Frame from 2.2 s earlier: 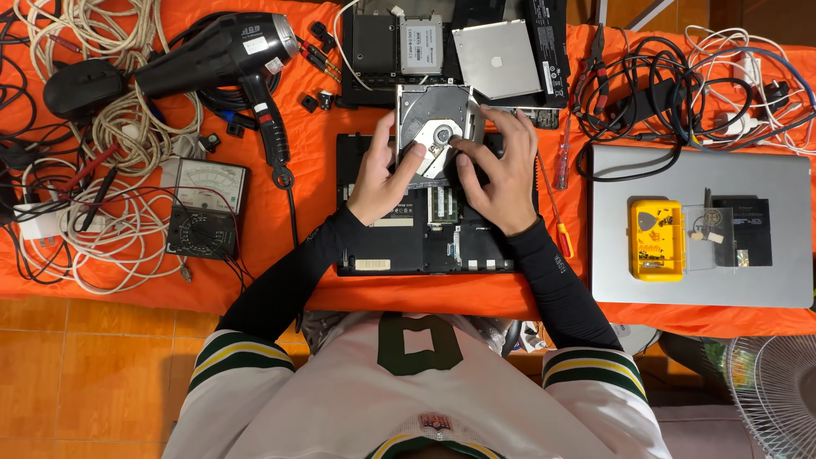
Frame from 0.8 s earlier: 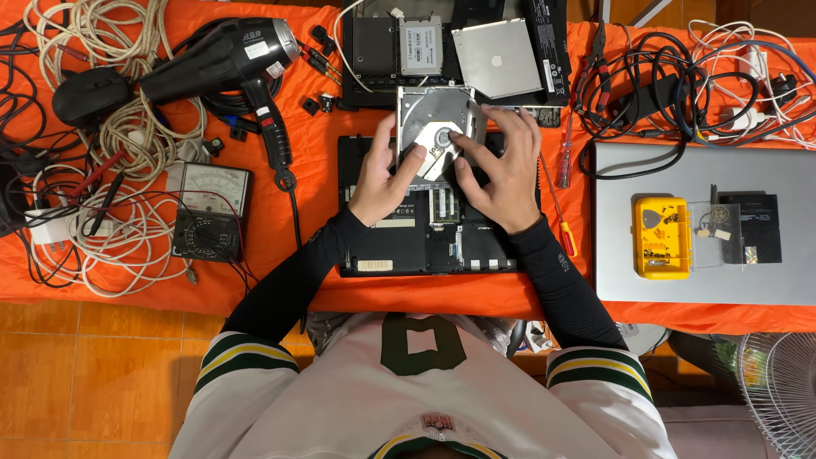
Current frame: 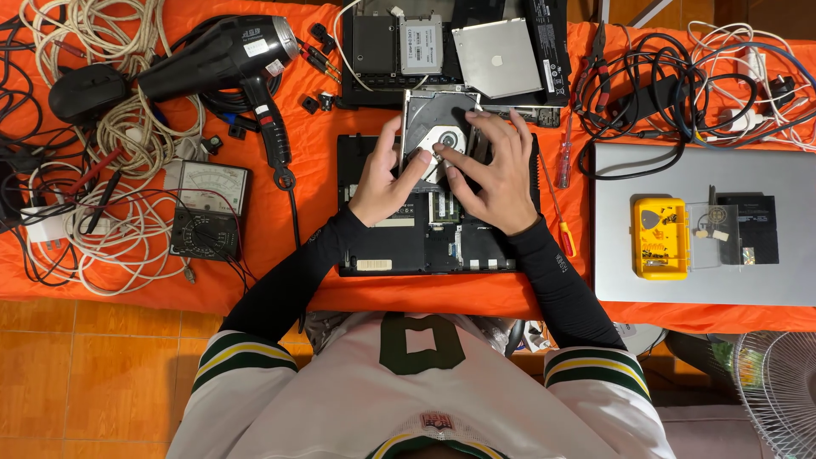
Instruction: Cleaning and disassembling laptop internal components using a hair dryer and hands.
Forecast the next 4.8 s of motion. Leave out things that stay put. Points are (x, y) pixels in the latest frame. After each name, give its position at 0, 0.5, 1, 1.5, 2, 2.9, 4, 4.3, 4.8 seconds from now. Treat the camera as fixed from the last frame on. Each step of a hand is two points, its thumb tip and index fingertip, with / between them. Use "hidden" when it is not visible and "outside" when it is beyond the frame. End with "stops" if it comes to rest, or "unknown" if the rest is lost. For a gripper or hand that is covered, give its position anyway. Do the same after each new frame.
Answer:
right hand: (449, 167)/(442, 148) (451, 167)/(444, 144) (465, 158)/(461, 138) (462, 166)/(451, 149) (457, 171)/(444, 151) (465, 162)/(455, 143) (456, 171)/(443, 153) (468, 159)/(458, 140) (453, 172)/(440, 153)

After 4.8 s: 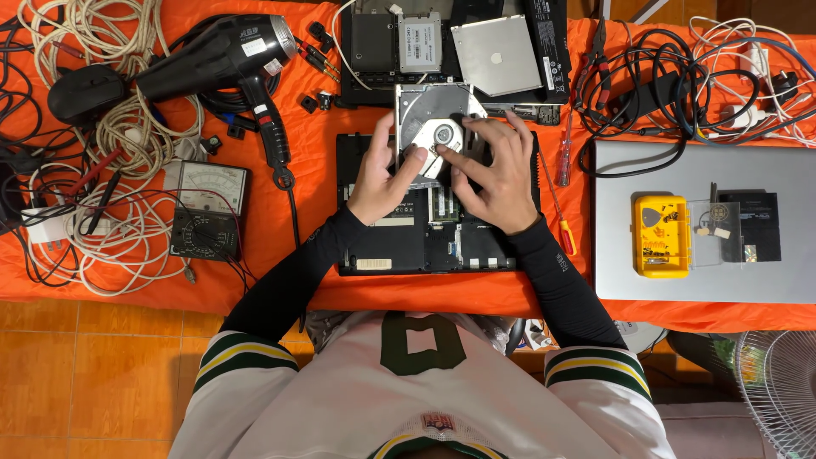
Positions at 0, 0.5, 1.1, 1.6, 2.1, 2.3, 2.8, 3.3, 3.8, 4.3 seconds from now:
right hand: (455, 170)/(442, 150) (463, 155)/(456, 133) (455, 164)/(440, 138) (463, 162)/(451, 139) (454, 172)/(441, 152) (462, 163)/(453, 148) (461, 163)/(451, 137) (465, 163)/(455, 143) (459, 172)/(443, 151) (469, 153)/(481, 115)

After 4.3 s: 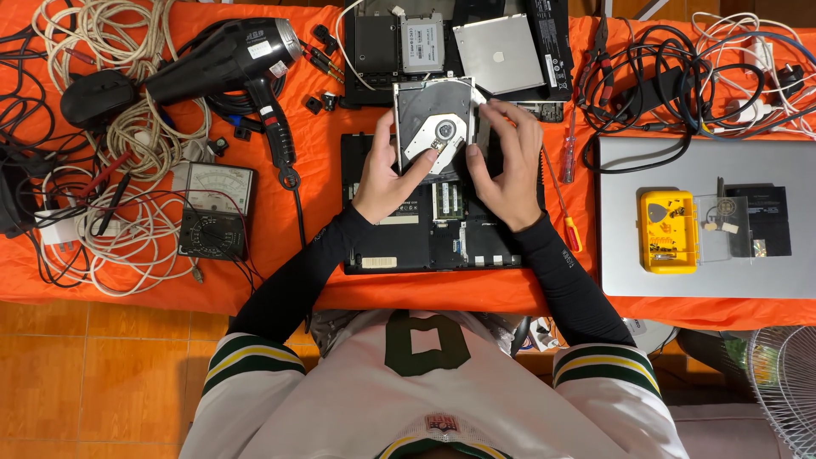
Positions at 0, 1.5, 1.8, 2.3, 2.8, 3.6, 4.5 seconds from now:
slim optical disc drive with exposed spindle: (436, 126) (440, 120) (440, 120) (439, 122) (431, 130) (428, 123) (512, 71)
left hand: (432, 156)/(410, 107) (423, 156)/(392, 90) (419, 159)/(394, 93) (421, 157)/(394, 92) (428, 150)/(409, 118) (423, 150)/(403, 110) (418, 148)/(406, 108)
right hand: (472, 148)/(483, 110) (470, 146)/(470, 142) (469, 147)/(470, 141) (470, 148)/(471, 145) (463, 152)/(469, 150) (462, 157)/(461, 145) (541, 96)/(534, 123)

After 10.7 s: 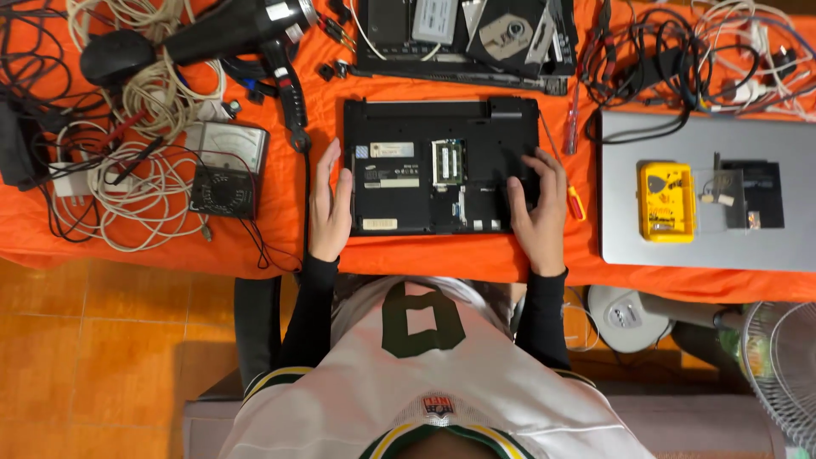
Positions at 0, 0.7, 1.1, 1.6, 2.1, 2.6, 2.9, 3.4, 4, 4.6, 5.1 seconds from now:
left hand: (345, 171)/(334, 140) (349, 169)/(340, 141) (348, 168)/(343, 141) (344, 165)/(339, 137) (354, 169)/(344, 137) (373, 175)/(343, 135) (371, 174)/(340, 134) (379, 185)/(339, 136) (375, 183)/(339, 140) (373, 235)/(335, 174) (375, 246)/(353, 208)
right hand: (515, 179)/(527, 159) (515, 183)/(525, 161) (519, 181)/(524, 158) (526, 178)/(525, 154) (529, 175)/(527, 149) (528, 174)/(525, 150) (527, 175)/(525, 150) (526, 178)/(524, 154) (528, 177)/(527, 154) (483, 229)/(499, 202) (457, 244)/(470, 225)

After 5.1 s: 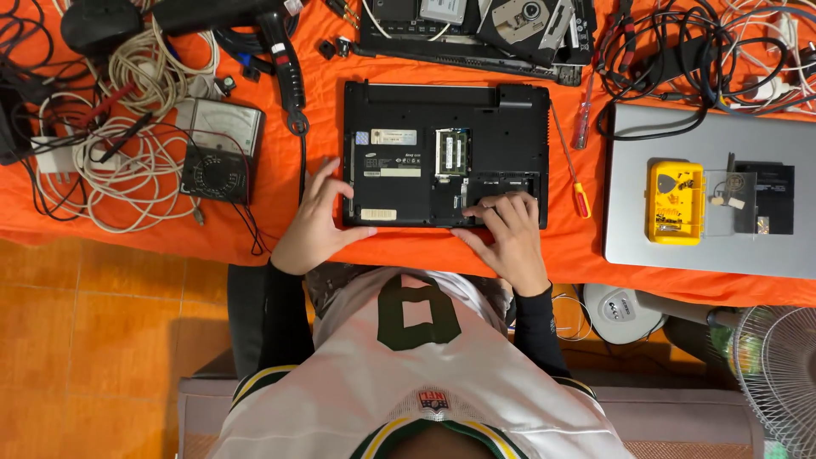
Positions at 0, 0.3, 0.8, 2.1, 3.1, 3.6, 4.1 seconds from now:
left hand: (372, 231)/(350, 191) (370, 231)/(348, 212) (364, 232)/(354, 210) stops

